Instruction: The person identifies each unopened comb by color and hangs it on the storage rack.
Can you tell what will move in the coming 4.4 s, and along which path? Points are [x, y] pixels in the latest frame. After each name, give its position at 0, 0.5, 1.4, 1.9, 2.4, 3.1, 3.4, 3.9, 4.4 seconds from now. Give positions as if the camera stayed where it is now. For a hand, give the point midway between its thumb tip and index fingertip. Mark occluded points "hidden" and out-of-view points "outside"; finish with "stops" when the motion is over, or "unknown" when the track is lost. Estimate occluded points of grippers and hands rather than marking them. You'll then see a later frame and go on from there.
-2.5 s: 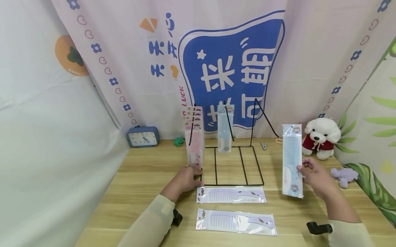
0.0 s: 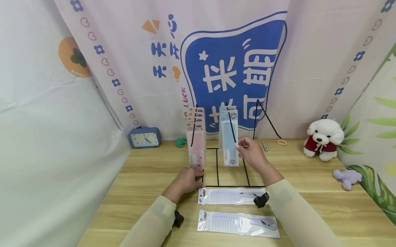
packaged purple comb: [238, 224] [238, 224] [238, 224] [238, 224] [238, 224] [243, 209] [255, 180] [272, 165] [274, 164]
right hand: [231, 145] [228, 142] [230, 146] [233, 203] [240, 222] [245, 205] [259, 186] [270, 173] [271, 172]

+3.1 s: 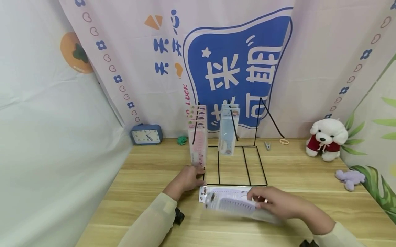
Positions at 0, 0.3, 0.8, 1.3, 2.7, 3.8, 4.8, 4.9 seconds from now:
packaged purple comb: [244, 208] [257, 179] [274, 164] [276, 163] [264, 135] [259, 128] stops
right hand: [246, 204] [260, 185] [272, 172] [273, 171] [265, 142] [259, 134] [238, 192] [238, 194]

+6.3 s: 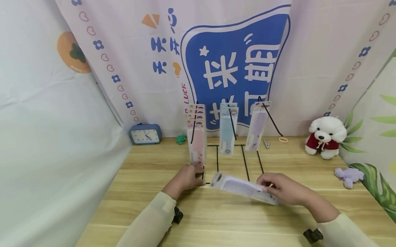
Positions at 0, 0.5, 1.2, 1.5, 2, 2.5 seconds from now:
packaged purple comb: [244, 189] [276, 159] [277, 162] [271, 151] [264, 137] [260, 133]
right hand: [254, 188] [274, 172] [275, 174] [269, 162] [263, 147] [258, 142]

